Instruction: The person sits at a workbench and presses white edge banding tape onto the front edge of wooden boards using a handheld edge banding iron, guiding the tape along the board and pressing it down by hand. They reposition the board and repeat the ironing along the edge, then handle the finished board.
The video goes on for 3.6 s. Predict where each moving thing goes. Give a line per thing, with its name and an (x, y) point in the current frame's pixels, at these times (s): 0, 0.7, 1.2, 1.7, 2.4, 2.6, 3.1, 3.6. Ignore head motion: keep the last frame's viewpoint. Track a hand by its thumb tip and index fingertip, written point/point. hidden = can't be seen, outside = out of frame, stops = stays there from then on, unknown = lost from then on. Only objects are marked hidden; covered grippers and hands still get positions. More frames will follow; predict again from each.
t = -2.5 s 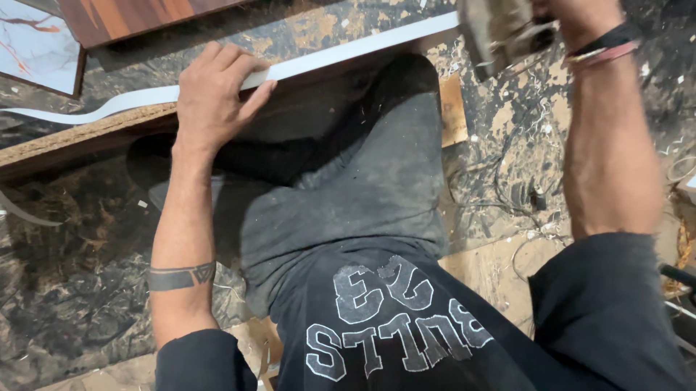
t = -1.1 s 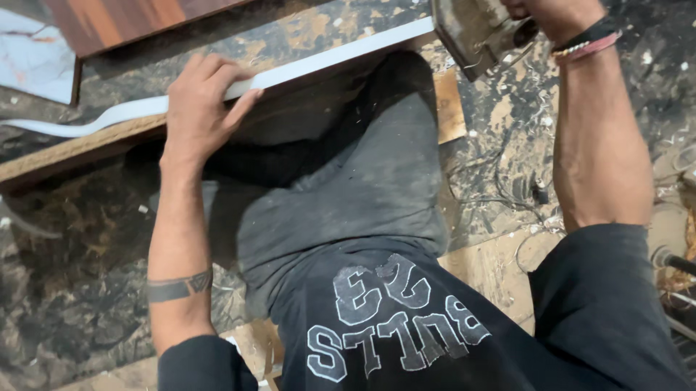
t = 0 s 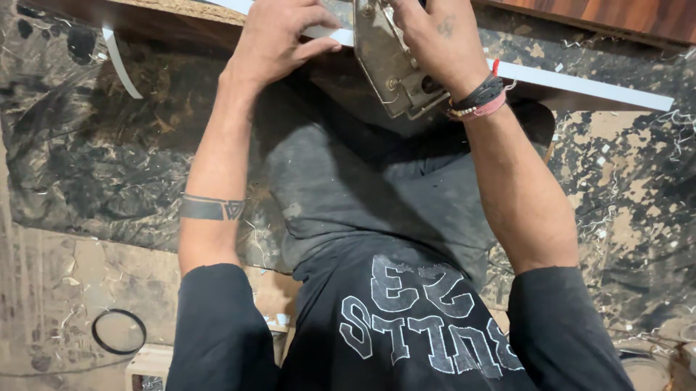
metal clothes iron with black handle: (394, 56) (557, 76) (666, 128) (478, 66) (573, 90) (655, 123) (659, 117) (439, 47)
long dark brown laminated board: (343, 56) (337, 62) (338, 58) (341, 60) (334, 61) (327, 62) (333, 61) (328, 54)
left hand: (334, 49)/(330, 27) (326, 48)/(320, 28) (316, 50)/(315, 31) (325, 48)/(322, 30) (319, 50)/(316, 31) (316, 49)/(312, 31) (314, 51)/(312, 33) (326, 46)/(318, 26)
right hand: outside/(398, 10) (585, 26)/(579, 53) outside (475, 17)/(470, 19) (610, 52)/(593, 78) outside outside outside

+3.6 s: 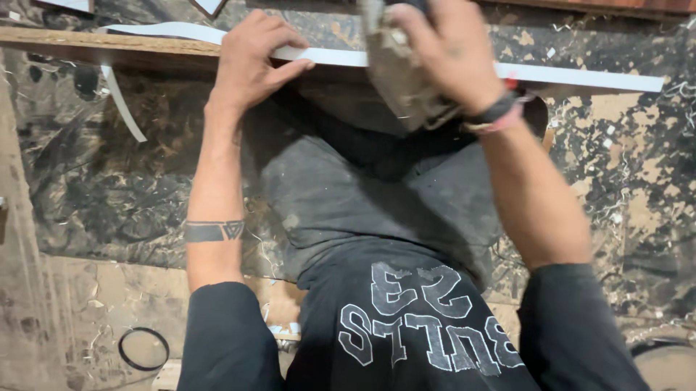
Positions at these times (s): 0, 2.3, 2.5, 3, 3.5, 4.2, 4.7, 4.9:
metal clothes iron with black handle: (408, 63) (553, 168) stops
long dark brown laminated board: (310, 74) (334, 80) (328, 80) (320, 76) (336, 76) (359, 79) (345, 81) (352, 78)
long white edge banding tape: (313, 56) (343, 63) (331, 63) (327, 60) (337, 61) (362, 65) (348, 66) (359, 65)
left hand: (307, 66)/(297, 48) (297, 66)/(291, 51) (300, 68)/(292, 53) (348, 45)/(323, 32) (508, 56)/outside (364, 82)/(346, 53) (362, 81)/(335, 57) (360, 80)/(331, 60)

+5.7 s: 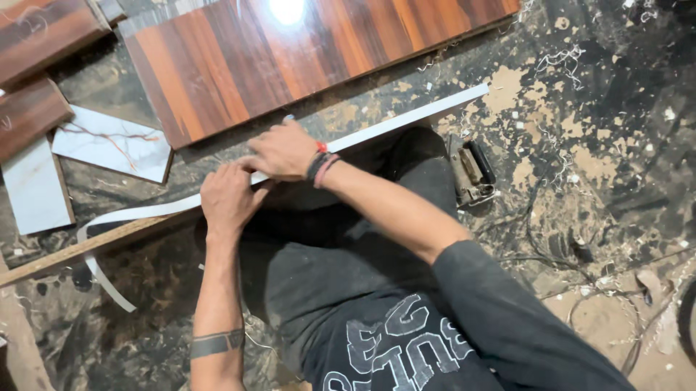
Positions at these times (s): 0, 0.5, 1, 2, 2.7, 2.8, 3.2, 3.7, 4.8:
long dark brown laminated board: (261, 193) (260, 190) (255, 187) (250, 193) (232, 201) (229, 201) (226, 201) (234, 199) (402, 132)
long white edge banding tape: (258, 178) (253, 177) (263, 172) (247, 179) (219, 193) (217, 193) (212, 194) (214, 193) (386, 123)
left hand: (275, 182)/(250, 168) (324, 124)/(306, 113) (280, 148)/(264, 151) (327, 125)/(301, 105) (279, 153)/(265, 145) (278, 154)/(267, 152) (268, 152)/(262, 155) (271, 152)/(263, 145) (203, 197)/(194, 181)
right hand: (251, 162)/(269, 153) (419, 83)/(422, 79) (439, 79)/(439, 72) (443, 92)/(436, 68) (381, 119)/(367, 100) (318, 153)/(296, 122) (372, 125)/(355, 101) (377, 135)/(366, 96) (400, 126)/(403, 112)

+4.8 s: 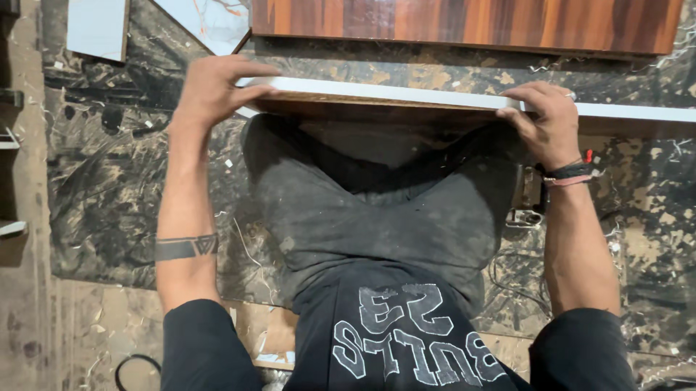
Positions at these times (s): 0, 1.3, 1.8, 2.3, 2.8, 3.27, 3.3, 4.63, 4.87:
metal clothes iron with black handle: (530, 193) (522, 187) (612, 178) (574, 104) (440, 95) (482, 101) (498, 102) (476, 105) (600, 121)
long white edge banding tape: (495, 102) (503, 106) (499, 105) (499, 104) (529, 104) (507, 107) (509, 106) (497, 103) (501, 104)
left hand: (275, 91)/(273, 70) (472, 112)/(467, 107) (470, 112)/(465, 107) (468, 112)/(464, 108) (380, 105)/(374, 100) (363, 105)/(358, 99) (363, 105)/(357, 100) (335, 104)/(330, 90) (332, 106)/(329, 92)
right hand: (500, 113)/(510, 100) (536, 178)/(542, 184) (665, 161)/(661, 153) (603, 70)/(603, 71) (449, 56)/(456, 38) (499, 69)/(507, 57) (523, 72)/(528, 60) (497, 75)/(507, 56) (649, 85)/(648, 104)

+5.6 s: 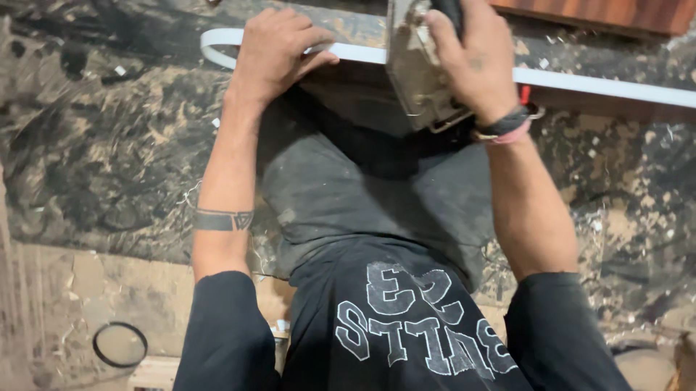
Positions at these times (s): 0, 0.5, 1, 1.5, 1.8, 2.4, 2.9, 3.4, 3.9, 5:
metal clothes iron with black handle: (424, 63) (298, 50) (286, 48) (279, 48) (270, 49) (275, 48) (272, 50) (276, 43) (281, 43) (413, 59)
long dark brown laminated board: (522, 98) (470, 98) (418, 98) (418, 98) (418, 98) (418, 98) (418, 98) (443, 101) (436, 102) (495, 112)
long white edge banding tape: (522, 76) (469, 70) (418, 64) (411, 69) (413, 70) (417, 72) (417, 72) (440, 73) (443, 71) (513, 80)
short curled white tape offcut: hidden hidden hidden hidden hidden (126, 85) (230, 270) stops
right hand: (431, 17)/(446, 11) outside outside outside outside outside outside outside outside (423, 22)/(434, 29)

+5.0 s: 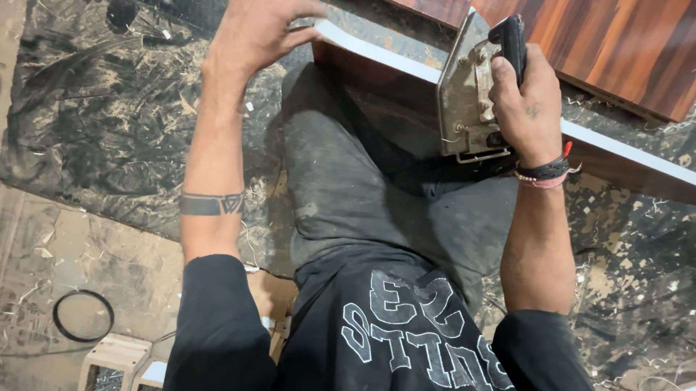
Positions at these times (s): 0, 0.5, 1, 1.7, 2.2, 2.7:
metal clothes iron with black handle: (478, 89) (475, 101) (468, 90) (447, 85) (603, 183) (536, 215)
long dark brown laminated board: (560, 150) (566, 152) (551, 144) (543, 140) (530, 132) (490, 129)
long white edge banding tape: (565, 127) (569, 129) (557, 123) (539, 118) (524, 119) (493, 116)
left hand: (321, 35)/(323, 12) (471, 55)/(475, 25) (319, 36)/(320, 17) (314, 38)/(317, 18) (299, 42)/(303, 25) (277, 40)/(282, 31)
right hand: (499, 59)/(504, 67) (498, 62)/(503, 72) (489, 58)/(495, 60) (462, 51)/(478, 32) (626, 182)/(626, 181) (548, 206)/(553, 215)

